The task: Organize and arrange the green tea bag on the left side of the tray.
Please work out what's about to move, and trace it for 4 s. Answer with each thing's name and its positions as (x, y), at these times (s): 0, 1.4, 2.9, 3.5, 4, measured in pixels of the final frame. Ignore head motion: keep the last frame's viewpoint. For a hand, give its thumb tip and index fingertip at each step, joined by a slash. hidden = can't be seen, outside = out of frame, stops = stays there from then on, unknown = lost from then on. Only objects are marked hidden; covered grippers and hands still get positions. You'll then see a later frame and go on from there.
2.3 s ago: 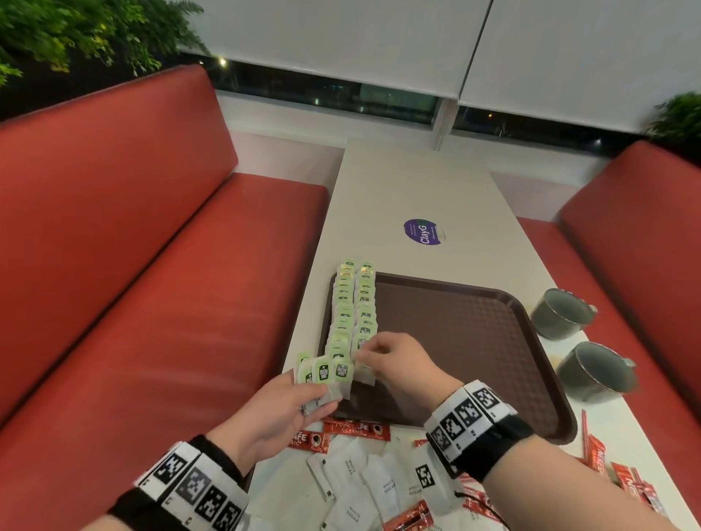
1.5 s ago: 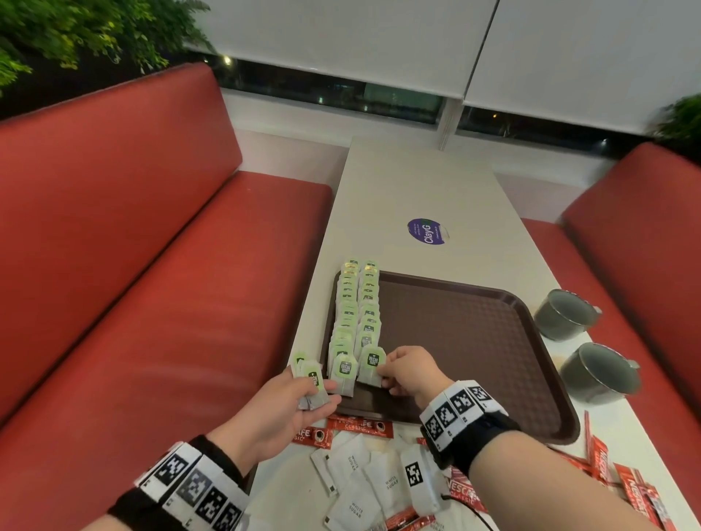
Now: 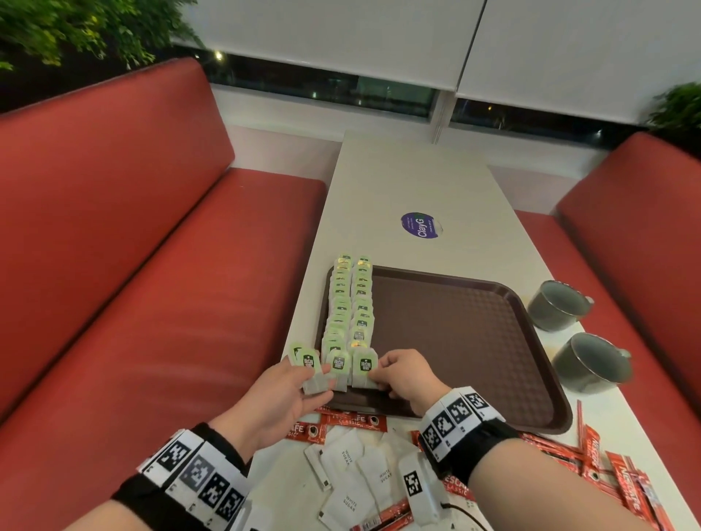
green tea bag: (310, 365) (332, 362) (335, 362) (365, 350) (364, 369)
green tea bag: (297, 354) (315, 358) hidden hidden (342, 365)
left hand: (316, 368)/(323, 349) (335, 368)/(338, 348) (338, 372)/(343, 356) (356, 359)/(352, 343) (342, 367)/(340, 360)
right hand: (370, 374)/(376, 375) (358, 368)/(377, 359) (365, 367)/(375, 360) (368, 357)/(372, 361) (365, 371)/(376, 359)

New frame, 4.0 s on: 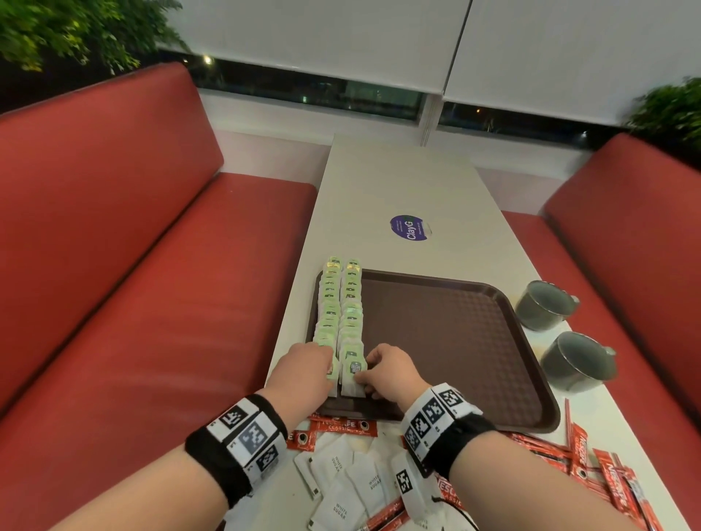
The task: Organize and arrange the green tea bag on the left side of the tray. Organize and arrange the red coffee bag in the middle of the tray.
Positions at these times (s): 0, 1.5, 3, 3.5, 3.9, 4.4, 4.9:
left hand: (331, 372)/(329, 365) (321, 279)/(327, 292) (322, 307)/(329, 310) (305, 321)/(310, 318) (368, 381)/(380, 381) (479, 493)/(493, 477) (467, 460)/(470, 462)
right hand: (355, 375)/(365, 363) (369, 276)/(342, 297) (372, 322)/(347, 331) (442, 320)/(424, 328) (644, 497)/(633, 479) outside outside

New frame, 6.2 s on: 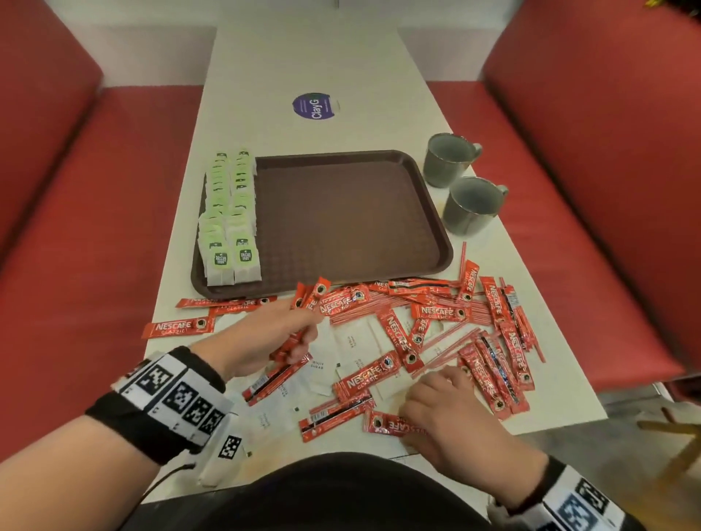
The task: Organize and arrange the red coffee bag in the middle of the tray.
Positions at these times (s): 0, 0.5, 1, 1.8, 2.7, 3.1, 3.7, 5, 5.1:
red Nescafe coffee stick: (400, 338) (393, 333) (386, 327) (255, 280) (279, 155) (275, 162) (278, 167) (239, 134) (239, 134)
red Nescafe coffee stick: (391, 424) (344, 330) (292, 310) (220, 271) (206, 259) (195, 249) (203, 255) (232, 212) (226, 207)
red Nescafe coffee stick: (311, 303) (294, 305) (277, 308) (203, 271) (189, 239) (178, 234) (187, 235) (196, 200) (182, 196)
red Nescafe coffee stick: hidden hidden (266, 304) hidden (176, 241) (163, 238) (172, 240) (182, 202) (167, 200)
left hand: (324, 321)/(310, 332) (365, 376)/(362, 366) (301, 332)/(303, 320) (252, 277)/(245, 292) (208, 247)/(220, 246) (209, 247)/(218, 249) (206, 248)/(220, 244) (219, 196)/(219, 183) (210, 192)/(211, 187)
right hand: (408, 447)/(412, 436) (354, 360)/(352, 368) (385, 336)/(399, 329) (296, 287)/(301, 297) (303, 157)/(305, 159) (295, 163)/(299, 165) (293, 165)/(305, 170) (234, 228)/(237, 225) (243, 217)/(243, 214)

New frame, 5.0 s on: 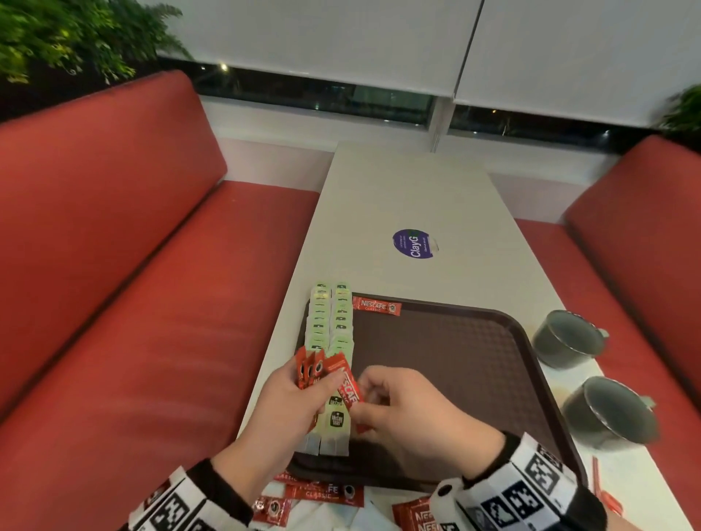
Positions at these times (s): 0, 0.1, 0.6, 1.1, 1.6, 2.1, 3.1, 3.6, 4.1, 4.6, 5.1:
red Nescafe coffee stick: (346, 384) (341, 376) (387, 305) (375, 307) (376, 315) (373, 308) stops
red Nescafe coffee stick: (317, 369) (304, 362) (293, 406) (282, 412) (291, 415) (330, 419) (381, 320) (375, 314) (373, 311) (374, 321) (373, 320)
red Nescafe coffee stick: (302, 369) (288, 365) (274, 373) (263, 381) (272, 381) (322, 394) (283, 431) stops
red Nescafe coffee stick: hidden hidden hidden hidden hidden (311, 388) (277, 388) stops
left hand: (342, 371)/(342, 353) (334, 365)/(333, 354) (306, 361)/(311, 366) (298, 379)/(304, 375) (301, 389)/(313, 381) (344, 391)/(352, 387) (309, 399)/(315, 397) stops
right hand: (348, 409)/(354, 410) (359, 398)/(363, 398) (414, 310)/(408, 308) (398, 305)/(394, 303) (405, 304)/(403, 299) (342, 382)/(339, 374) (398, 323)/(401, 318) (391, 315)/(396, 314) (389, 310)/(395, 305) (392, 313)/(399, 307) (383, 319)/(400, 308)

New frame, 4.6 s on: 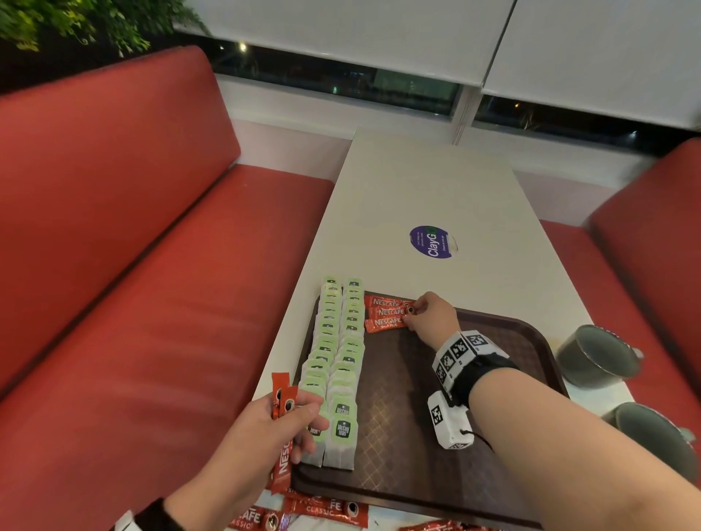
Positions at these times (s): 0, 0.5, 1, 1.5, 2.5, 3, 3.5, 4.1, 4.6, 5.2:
red Nescafe coffee stick: (284, 442) (284, 441) (283, 443) (281, 442) (280, 442) (280, 442) (304, 441) (331, 481) (345, 495) (382, 433)
red Nescafe coffee stick: (279, 392) (280, 391) (278, 392) (278, 393) (275, 392) (277, 391) (308, 374) (331, 409) (354, 445) (298, 430)
left hand: (313, 408)/(318, 407) (314, 409)/(319, 407) (313, 411)/(316, 407) (311, 412)/(316, 408) (309, 410)/(314, 407) (311, 410)/(316, 409) (342, 417)/(352, 409) (379, 470)/(382, 461) (389, 489)/(387, 458) (331, 432)/(335, 436)
right hand: (406, 315)/(414, 309) (397, 321)/(415, 311) (396, 321)/(411, 310) (403, 323)/(412, 313) (401, 314)/(410, 306) (399, 318)/(415, 306) (334, 336)/(336, 328) (357, 443)/(359, 421) (372, 447)/(386, 456) (424, 439)/(432, 446)

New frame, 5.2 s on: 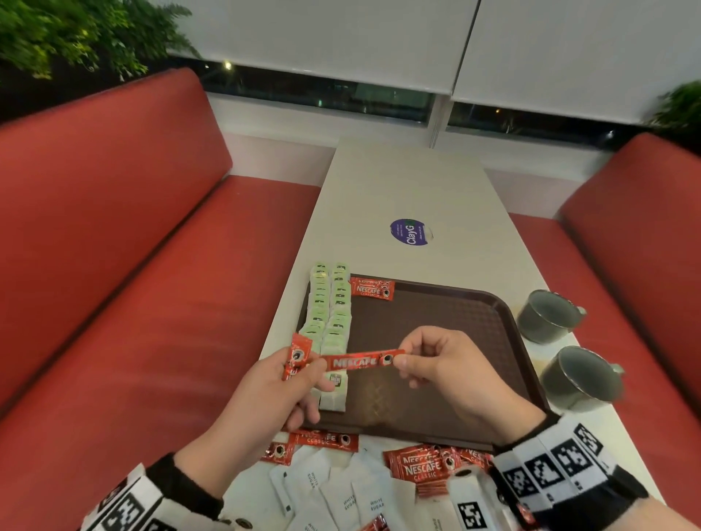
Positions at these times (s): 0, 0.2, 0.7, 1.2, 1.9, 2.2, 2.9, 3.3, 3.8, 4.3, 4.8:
red Nescafe coffee stick: (361, 360) (391, 303) (375, 296) stops
red Nescafe coffee stick: (297, 359) (278, 380) (266, 379) (269, 380) (296, 362) (316, 373) (357, 351) (361, 356) (379, 303) (372, 300) (373, 301)
left hand: (322, 358)/(325, 364) (290, 349)/(300, 361) (277, 349)/(287, 364) (281, 351)/(291, 367) (299, 331)/(323, 344) (327, 332)/(348, 352) (338, 349)/(340, 352) (331, 348)/(336, 350) (308, 352)/(315, 348) (290, 377)/(295, 377) (265, 387)/(273, 383)
right hand: (394, 362)/(399, 364) (419, 311)/(421, 308) (397, 298)/(397, 295) (391, 294)/(395, 293) (388, 287)/(390, 284) (330, 330)/(331, 326) (386, 346)/(389, 349) (390, 360)/(392, 361) (400, 307)/(400, 306) (389, 300)/(395, 297) (395, 296)/(401, 291)

